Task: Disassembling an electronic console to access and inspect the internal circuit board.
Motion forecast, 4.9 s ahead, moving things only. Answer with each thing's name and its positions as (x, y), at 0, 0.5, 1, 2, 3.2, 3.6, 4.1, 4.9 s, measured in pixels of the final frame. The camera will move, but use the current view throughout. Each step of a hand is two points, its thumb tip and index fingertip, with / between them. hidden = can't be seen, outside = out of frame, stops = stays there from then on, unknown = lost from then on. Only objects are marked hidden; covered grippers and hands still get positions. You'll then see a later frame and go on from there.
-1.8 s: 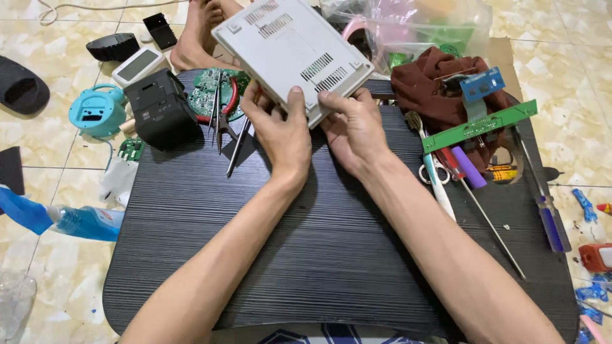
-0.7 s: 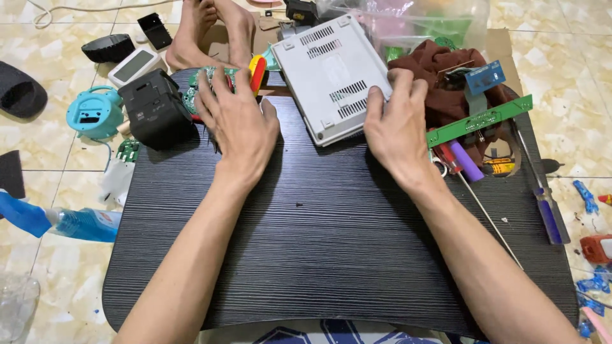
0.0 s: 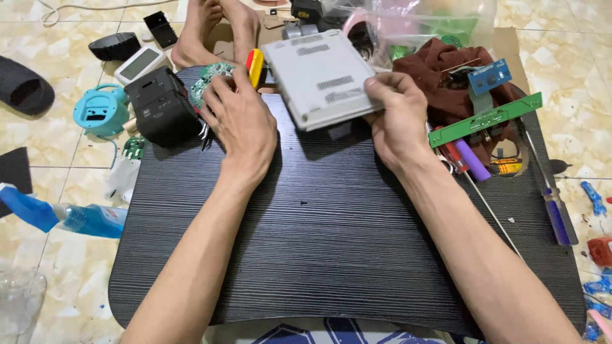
white plastic console casing: (322, 78) (361, 67) stops
round green circuit board: (210, 82) (205, 81) (253, 85) (350, 104) (324, 139) (336, 141) (331, 141) (319, 116)
yellow and red screwdriver: (254, 73) (247, 67) (237, 61) (254, 82) (250, 104) stops
metal tweezers: (211, 109) (211, 109) (211, 109) (211, 109) (226, 94) (341, 95) (358, 107) (372, 115)
red-handled pliers: (204, 119) (204, 119) (204, 119) (204, 119) (227, 111) (211, 124) stops
left hand: (251, 98)/(245, 71) (246, 102)/(236, 63) (239, 99)/(228, 57) (284, 83)/(275, 54) (216, 132)/(209, 101) (317, 110)/(337, 102) (335, 119)/(303, 104) (293, 79)/(328, 65)
right hand: (368, 78)/(378, 74) (318, 85)/(316, 70) (276, 105)/(267, 96) (365, 102)/(375, 84) (349, 122)/(349, 122) (341, 120)/(340, 93) (365, 119)/(359, 106) (369, 137)/(357, 121)

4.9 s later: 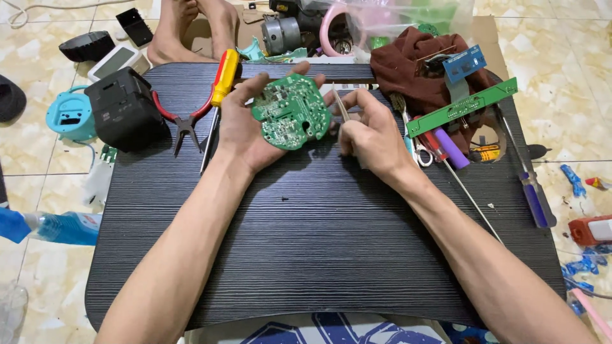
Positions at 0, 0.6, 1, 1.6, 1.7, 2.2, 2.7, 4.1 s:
round green circuit board: (292, 112) (284, 91) (277, 95) (275, 98) (275, 98) (281, 96) (277, 94) (280, 91)
metal tweezers: (342, 109) (318, 115) (322, 126) (327, 142) (327, 140) (317, 131) (324, 139) (336, 128)
left hand: (266, 77)/(302, 61) (244, 64)/(291, 44) (239, 70)/(287, 52) (243, 72)/(281, 57) (242, 72)/(282, 53) (249, 68)/(295, 55) (243, 67)/(290, 44) (249, 85)/(290, 44)
right hand: (348, 132)/(335, 116) (327, 120)/(313, 139) (322, 126)/(313, 141) (317, 129)/(318, 138) (317, 128)/(319, 138) (317, 135)/(322, 139) (318, 138)/(322, 141) (330, 119)/(332, 124)

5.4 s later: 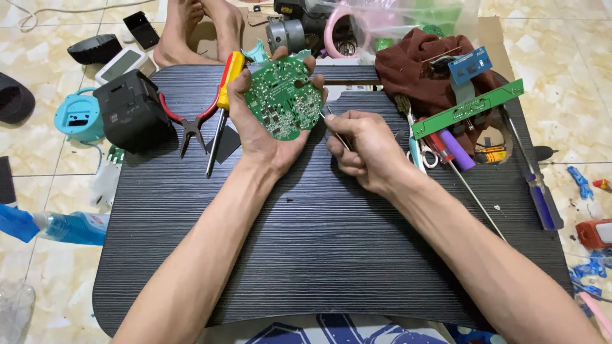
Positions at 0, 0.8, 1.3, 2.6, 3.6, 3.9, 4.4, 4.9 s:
metal tweezers: (338, 135) (339, 134) (342, 130) (346, 130) (349, 129) (347, 129) (350, 107) (342, 121)
right hand: (333, 118)/(337, 128) (332, 118)/(335, 126) (339, 111)/(342, 123) (338, 113)/(338, 122) (335, 112)/(340, 121) (334, 112)/(340, 122) (339, 113)/(344, 114) (335, 119)/(342, 120)

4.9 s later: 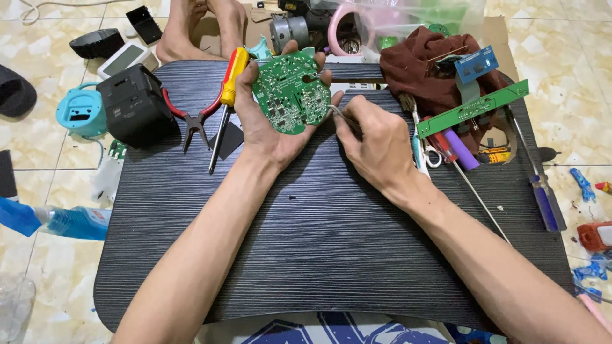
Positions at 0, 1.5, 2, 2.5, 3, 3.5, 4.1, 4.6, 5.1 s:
round green circuit board: (291, 92) (292, 97) (292, 98) (294, 97) (295, 101) (292, 102) (292, 103) stops
left hand: (254, 65)/(290, 44) (253, 71)/(304, 54) (252, 74)/(301, 55) (254, 75)/(300, 54) (257, 70)/(300, 56) (257, 76)/(295, 55) (259, 79)/(296, 57) (259, 80)/(297, 58) (262, 82)/(299, 61)

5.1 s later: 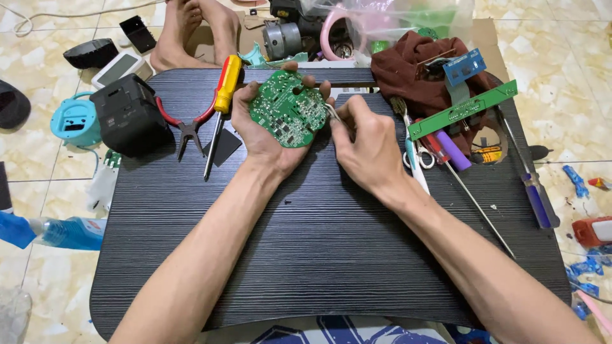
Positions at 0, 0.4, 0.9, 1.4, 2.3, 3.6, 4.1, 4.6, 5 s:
round green circuit board: (288, 108) (288, 105) (286, 108) (289, 106) (306, 110) (303, 108) (304, 110) (306, 110) (300, 110)
metal tweezers: (337, 117) (338, 114) (334, 120) (337, 110) (344, 135) (341, 127) (338, 128) (336, 128) (333, 117)
left hand: (255, 86)/(291, 64) (255, 84)/(289, 60) (252, 86)/(287, 64) (256, 88)/(289, 60) (295, 105)/(308, 59) (281, 98)/(303, 62) (292, 100)/(304, 59) (300, 104)/(309, 60) (281, 101)/(302, 61)
right hand: (336, 124)/(341, 122) (336, 119)/(340, 120) (334, 124)/(336, 119) (336, 120)/(341, 119) (333, 116)/(333, 121) (332, 111)/(337, 118) (332, 116)/(334, 120) (329, 115)/(332, 121) (327, 118)/(333, 121)

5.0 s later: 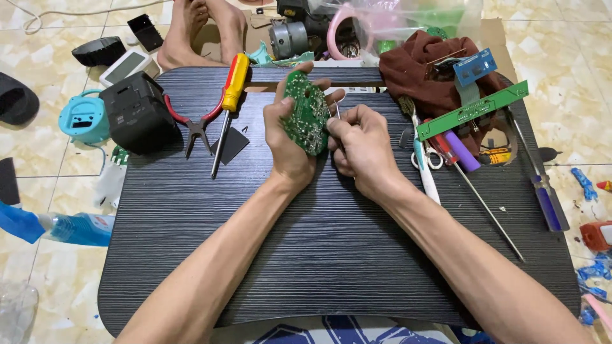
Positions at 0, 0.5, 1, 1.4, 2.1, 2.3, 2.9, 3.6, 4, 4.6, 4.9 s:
round green circuit board: (306, 112) (314, 117) (308, 116) (313, 115) (309, 116) (306, 112) (301, 102) (296, 102) stops
metal tweezers: (338, 119) (343, 126) (339, 131) (339, 132) (339, 127) (340, 126) (350, 114) (346, 116) (345, 118) (347, 125) (348, 130)
left hand: (287, 103)/(309, 63) (311, 113)/(319, 68) (299, 107)/(310, 67) (312, 111)/(320, 66) (303, 106)/(316, 67) (287, 96)/(313, 65) (253, 64)/(309, 61) (258, 65)/(304, 55) (258, 70)/(305, 59) stops
right hand: (333, 120)/(339, 124) (333, 117)/(337, 122) (330, 118)/(333, 125) (331, 120)/(333, 126) (331, 120)/(335, 127) (333, 121)/(339, 124) (343, 122)/(348, 124) (344, 130)/(346, 128) (347, 127)/(350, 125) (343, 124)/(347, 124) (343, 131)/(348, 131)

